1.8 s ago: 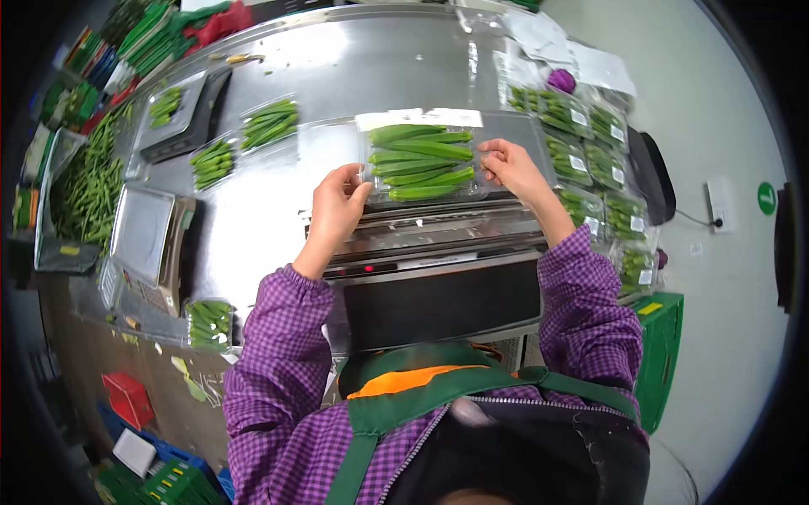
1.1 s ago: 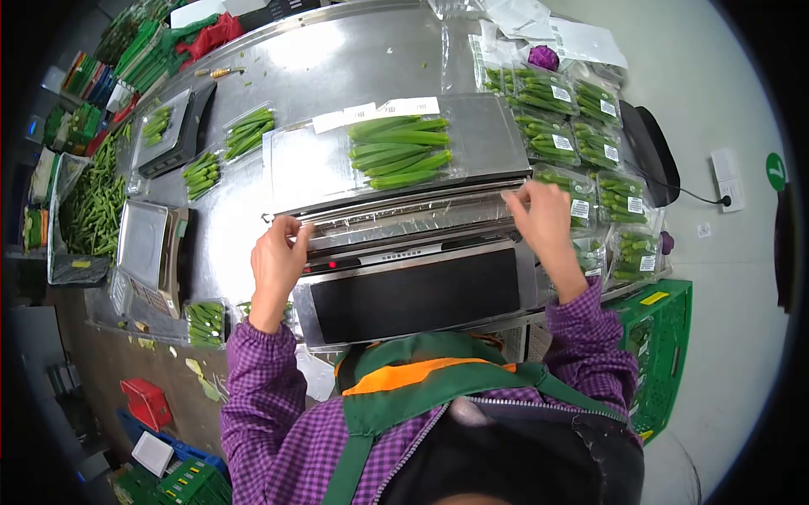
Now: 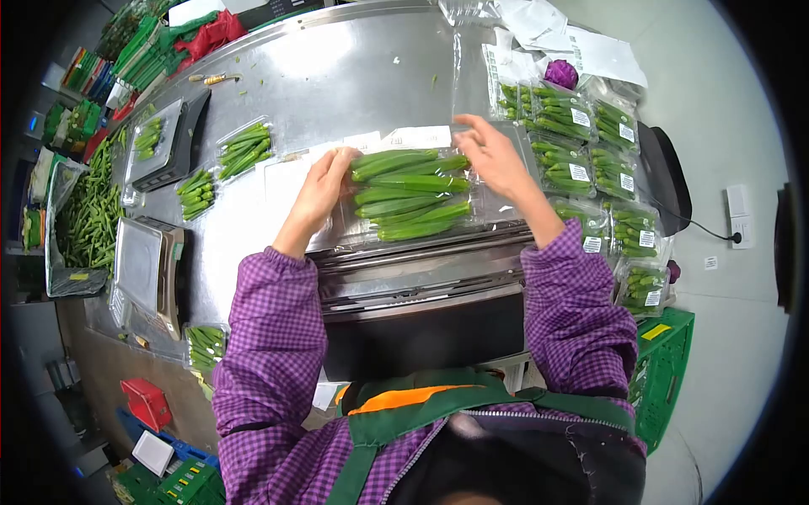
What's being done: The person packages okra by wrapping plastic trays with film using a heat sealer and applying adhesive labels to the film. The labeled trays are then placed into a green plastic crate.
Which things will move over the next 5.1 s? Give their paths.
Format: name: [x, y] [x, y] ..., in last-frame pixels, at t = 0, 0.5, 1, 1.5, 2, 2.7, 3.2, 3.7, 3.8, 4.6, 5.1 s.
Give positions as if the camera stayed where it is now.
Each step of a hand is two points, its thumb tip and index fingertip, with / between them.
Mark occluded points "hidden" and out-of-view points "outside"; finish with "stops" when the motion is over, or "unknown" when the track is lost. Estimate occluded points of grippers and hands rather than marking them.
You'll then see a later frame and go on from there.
clear plastic tray of okra: [411, 193] [430, 339] [424, 362] [420, 383] [424, 383] [446, 431] [270, 365] [225, 295] [247, 277] stops
left hand: [345, 150]/[360, 159] [361, 316]/[382, 322] [355, 358]/[364, 370] [323, 376]/[332, 390] [407, 399]/[411, 392] [394, 436]/[408, 421] [221, 386]/[246, 369] [188, 305]/[208, 301] [211, 294]/[217, 293] [195, 213]/[201, 215] [197, 213]/[200, 209]
right hand: [460, 135]/[458, 126] [494, 304]/[484, 317] [488, 342]/[481, 345] [509, 356]/[505, 354] [447, 400]/[433, 391] [520, 382]/[464, 396] [428, 384]/[418, 363] [357, 386]/[346, 371] [345, 385]/[334, 370] [296, 352]/[289, 335] [302, 351]/[294, 334]

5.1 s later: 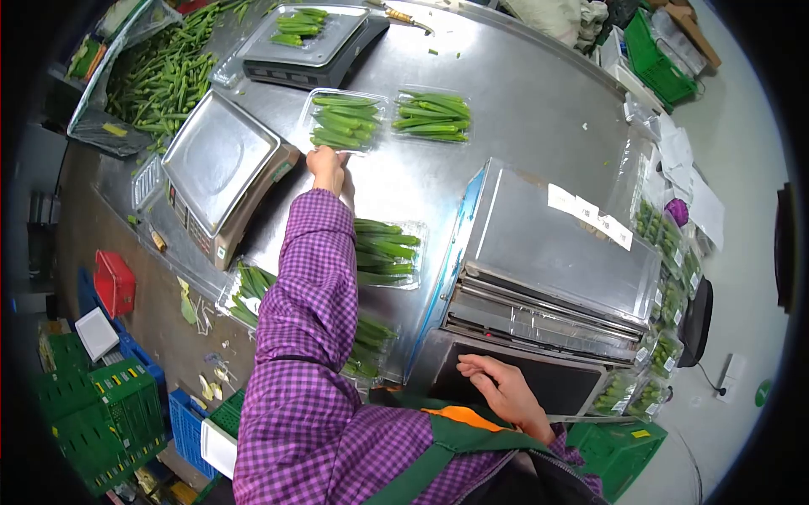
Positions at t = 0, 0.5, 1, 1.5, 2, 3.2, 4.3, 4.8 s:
clear plastic tray of okra: [345, 121] [375, 112] [575, 241] [610, 279] [609, 278] [591, 350] [491, 417] [535, 473]
left hand: [326, 141]/[329, 138] [340, 133]/[345, 126] [542, 259]/[519, 216] [568, 283]/[564, 263] [532, 320]/[530, 299] [572, 314]/[565, 323] [436, 401]/[433, 407] [516, 456]/[526, 436]
right hand: [472, 377]/[465, 357] [508, 353]/[497, 334] [583, 294]/[579, 274] [628, 312]/[631, 301] [625, 339]/[626, 336] [636, 345]/[617, 355] [545, 422]/[542, 418] [525, 470]/[513, 456]

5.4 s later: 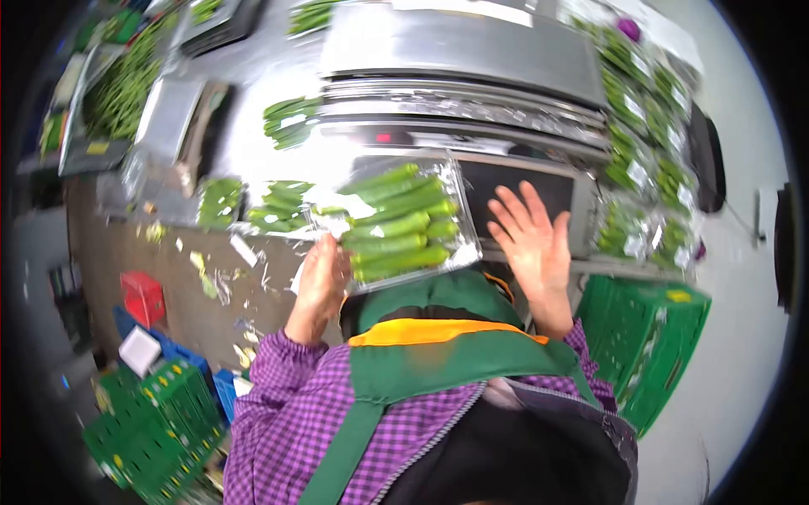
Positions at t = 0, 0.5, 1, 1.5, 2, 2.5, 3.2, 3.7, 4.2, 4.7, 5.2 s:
clear plastic tray of okra: [394, 221] [253, 172] [282, 147] stops
clear plastic tray of okra: [312, 15] [312, 15] [312, 15] [322, 15] [263, 44] [357, 29] [482, 50] stops
left hand: [324, 234]/[340, 248] [211, 187]/[231, 193] [255, 73]/[258, 76] [289, 30]/[290, 32] [223, 66]/[229, 64] [285, 48]/[298, 44] [414, 54]/[415, 56] [406, 52]/[398, 45] [370, 99]/[356, 97] [384, 61]/[367, 54] [428, 55]/[421, 40]
right hand: [570, 210]/[522, 185] [459, 158]/[431, 166] [427, 100]/[408, 105] [406, 113]/[390, 111] [387, 97]/[380, 108] [421, 17]/[408, 26] [541, 61]/[536, 65] [561, 69]/[561, 61] [582, 125]/[591, 129] [568, 92]/[576, 89] [574, 86]/[578, 80]

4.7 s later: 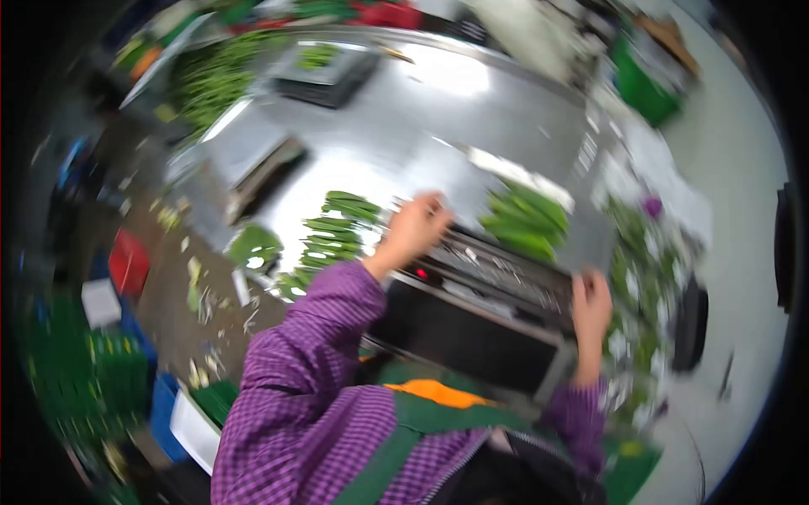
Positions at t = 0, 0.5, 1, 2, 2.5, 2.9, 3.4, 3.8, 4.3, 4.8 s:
clear plastic tray of okra: [525, 222] [525, 222] [525, 222] [520, 264] [461, 354] [459, 361] [432, 385] [452, 417] [450, 340] [457, 337]
left hand: [450, 216]/[438, 201] [483, 222]/[483, 205] [448, 264]/[443, 235] [501, 206]/[505, 226] [445, 312]/[444, 334] [393, 308]/[396, 318] [408, 391]/[410, 389] [418, 400]/[427, 380] [418, 338]/[416, 314] [411, 351]/[413, 312]
right hand: [578, 280]/[585, 277] [584, 274]/[590, 269] [588, 303]/[585, 299] [587, 250]/[567, 261] [520, 357]/[507, 368] [550, 368]/[547, 363] [445, 421]/[441, 406] [501, 404]/[467, 381] [490, 378]/[509, 352] [491, 374]/[505, 358]

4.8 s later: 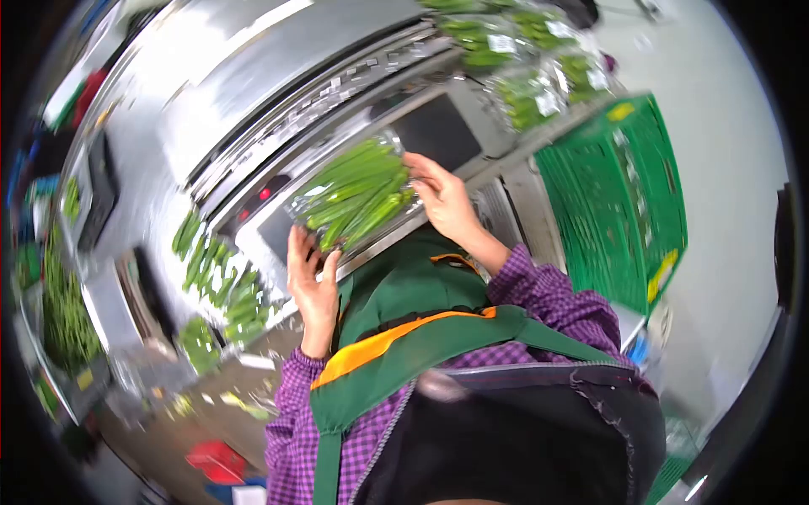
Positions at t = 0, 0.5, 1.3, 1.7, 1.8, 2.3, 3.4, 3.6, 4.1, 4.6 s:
long white strip of labels: hidden hidden [462, 176] [472, 214] [490, 235] [549, 306] [394, 416] [358, 409] [279, 397] [280, 404]
left hand: [336, 254]/[293, 229] [343, 282]/[308, 267] [416, 322]/[410, 315] [460, 277]/[456, 259] [476, 266]/[487, 240] [456, 296]/[459, 278] [368, 428]/[364, 397] [313, 420]/[315, 392] [269, 395]/[275, 376] [262, 400]/[276, 388]
right hand: [416, 184]/[409, 158] [458, 211]/[459, 193] [465, 183]/[471, 170] [476, 230]/[467, 226] [493, 259]/[480, 253] [600, 343]/[582, 344] [421, 411]/[406, 408] [392, 405]/[375, 396] [303, 400]/[292, 401] [194, 362]/[196, 357]

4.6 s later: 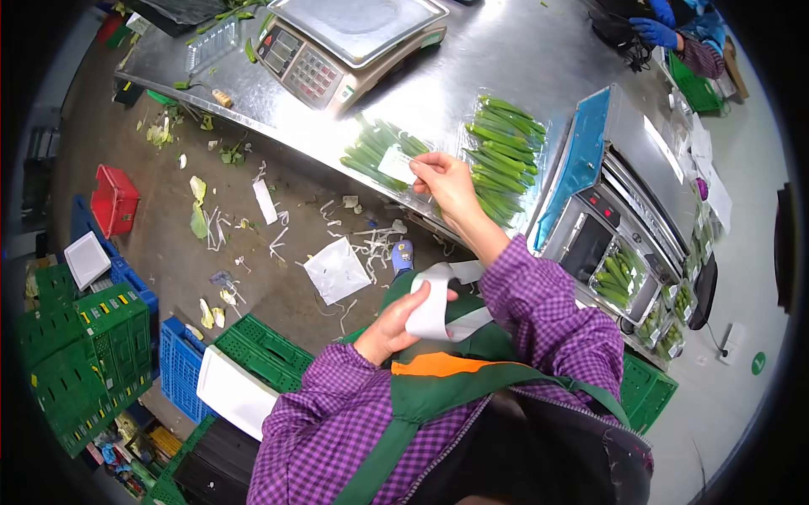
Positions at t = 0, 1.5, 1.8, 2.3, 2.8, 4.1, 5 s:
clear plastic tray of okra: [503, 154] [455, 102] [438, 102] stops
long white strip of labels: [432, 307] [445, 294] [439, 269] [466, 262] [447, 289] [470, 290] [469, 318]
left hand: [422, 283]/[449, 292] [441, 286]/[456, 291] [421, 254]/[440, 253] [451, 254]/[465, 258] [434, 266]/[455, 275] [461, 274]/[475, 281] [466, 326]/[475, 329]
right hand: [413, 165]/[413, 165] [493, 123]/[492, 121] [466, 205]/[463, 183] [478, 287]/[474, 272] [537, 148]/[539, 147] [490, 317]/[488, 307] [514, 228]/[520, 214]

